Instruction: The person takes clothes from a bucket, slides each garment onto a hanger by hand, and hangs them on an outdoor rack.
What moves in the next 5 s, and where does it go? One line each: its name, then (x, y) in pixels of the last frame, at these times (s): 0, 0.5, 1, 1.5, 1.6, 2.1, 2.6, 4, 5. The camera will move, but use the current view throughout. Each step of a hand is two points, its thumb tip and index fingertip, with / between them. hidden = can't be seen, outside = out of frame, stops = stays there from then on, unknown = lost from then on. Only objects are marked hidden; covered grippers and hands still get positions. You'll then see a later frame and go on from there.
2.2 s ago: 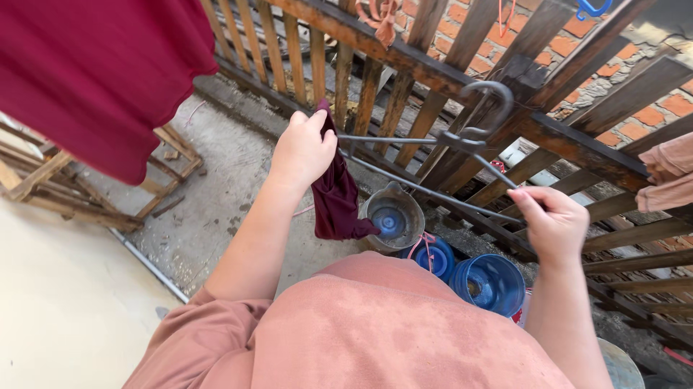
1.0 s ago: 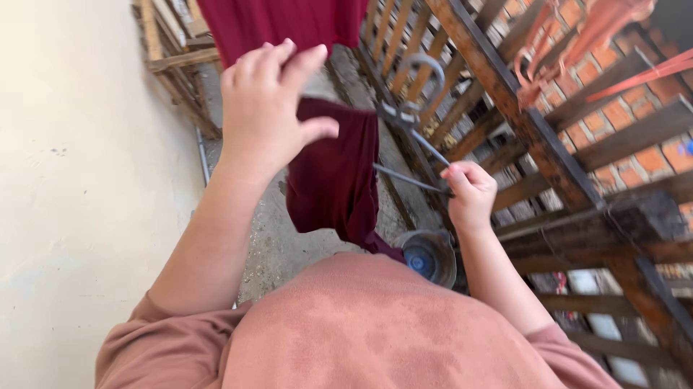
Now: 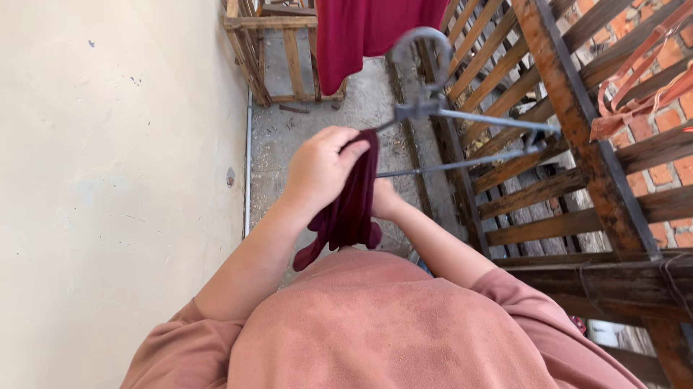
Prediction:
dark maroon V-neck T-shirt: (349, 200) (348, 198) (405, 181) (395, 213) (393, 215) (346, 216) (368, 196) (375, 268) (278, 200)
gray plastic clothes hanger: (420, 124) (371, 155) (431, 135) (422, 155) (420, 153) (382, 148) (434, 160) (421, 175) (287, 121)
left hand: (363, 147)/(357, 139) (319, 172)/(314, 162) (370, 152)/(372, 134) (374, 161)/(361, 146) (365, 158)/(347, 151) (324, 151)/(304, 148) (353, 142)/(343, 111) (323, 176)/(310, 164) (207, 134)/(192, 132)
right hand: (362, 195)/(355, 188) (421, 184)/(428, 162) (467, 171)/(491, 148) (457, 176)/(469, 165) (451, 182)/(462, 169) (430, 180)/(439, 165) (477, 214)/(486, 212) (481, 216)/(494, 212) (352, 142)/(368, 125)

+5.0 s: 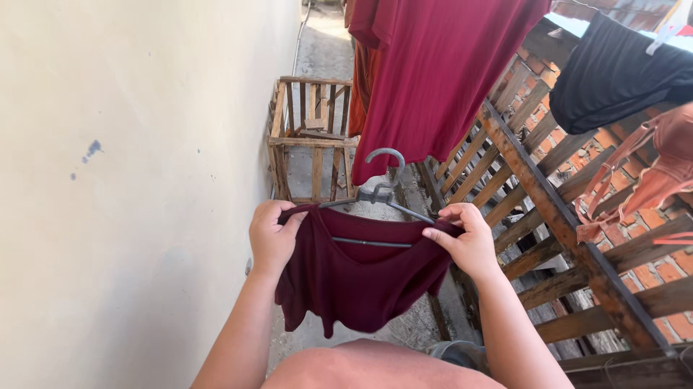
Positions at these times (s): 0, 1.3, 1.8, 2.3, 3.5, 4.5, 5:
dark maroon V-neck T-shirt: (357, 276) (333, 267) (304, 234) (351, 160) (423, 90) (456, 89) (474, 106)
gray plastic clothes hanger: (375, 205) (341, 202) (319, 181) (360, 118) (446, 52) (512, 59) (537, 75)
left hand: (304, 210)/(293, 207) (301, 225)/(290, 227) (283, 204)/(273, 207) (322, 135)/(311, 137) (408, 53)/(400, 50) (463, 48)/(458, 47) (476, 61)/(473, 57)
right hand: (429, 228)/(443, 215) (383, 212)/(379, 182) (371, 187)/(384, 149) (429, 147)/(452, 119) (502, 102)/(530, 98) (520, 82)/(529, 80) (550, 106)/(555, 110)

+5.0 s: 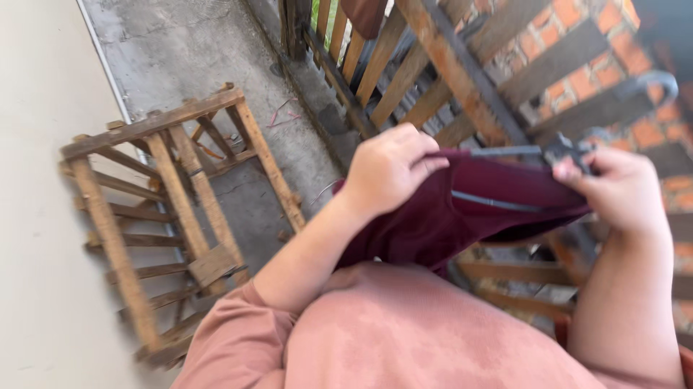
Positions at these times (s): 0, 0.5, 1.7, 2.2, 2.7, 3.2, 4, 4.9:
dark maroon V-neck T-shirt: (444, 214) (392, 182) outside outside outside outside outside outside
gray plastic clothes hanger: (554, 157) (436, 91) outside outside outside outside outside hidden
left hand: (441, 162)/(431, 150) (317, 153)/(298, 151) outside outside (252, 388)/(245, 384) outside outside outside
right hand: (558, 169)/(565, 173) (485, 101)/(502, 107) outside/(127, 368) outside outside outside outside unknown

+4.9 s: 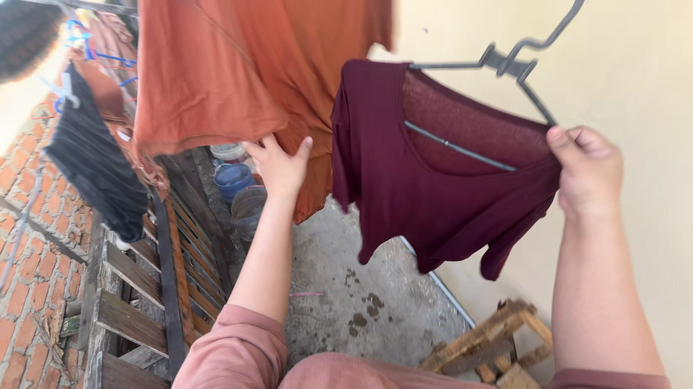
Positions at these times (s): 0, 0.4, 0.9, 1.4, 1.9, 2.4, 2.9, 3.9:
dark maroon V-neck T-shirt: (433, 184) (408, 172) (379, 143) (349, 99) (352, 36) (348, 24) (369, 23) (370, 57)
gray plastic clothes hanger: (500, 76) (468, 23) outside outside outside outside outside hidden
left hand: (308, 138)/(256, 122) (309, 115)/(275, 107) outside outside outside outside outside (318, 113)/(304, 108)
right hand: (552, 128)/(552, 140) (521, 68)/(526, 86) outside outside outside outside outside (402, 143)/(427, 114)

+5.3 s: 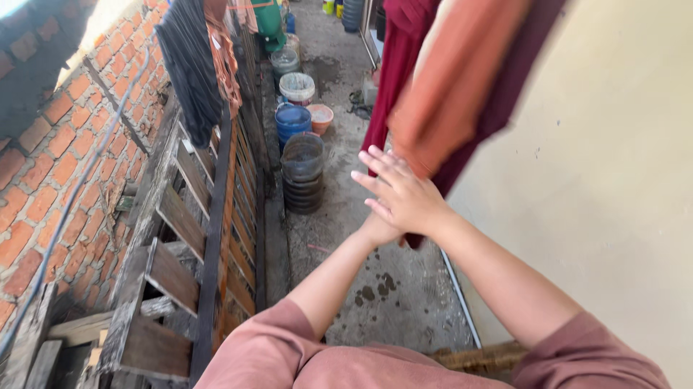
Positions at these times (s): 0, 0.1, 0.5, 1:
left hand: (416, 213)/(412, 181) (398, 221)/(391, 194) (351, 218)/(331, 198) (413, 259)/(404, 220)
right hand: (371, 201)/(359, 171) (368, 196)/(356, 153) (435, 187)/(486, 157) (374, 224)/(377, 195)

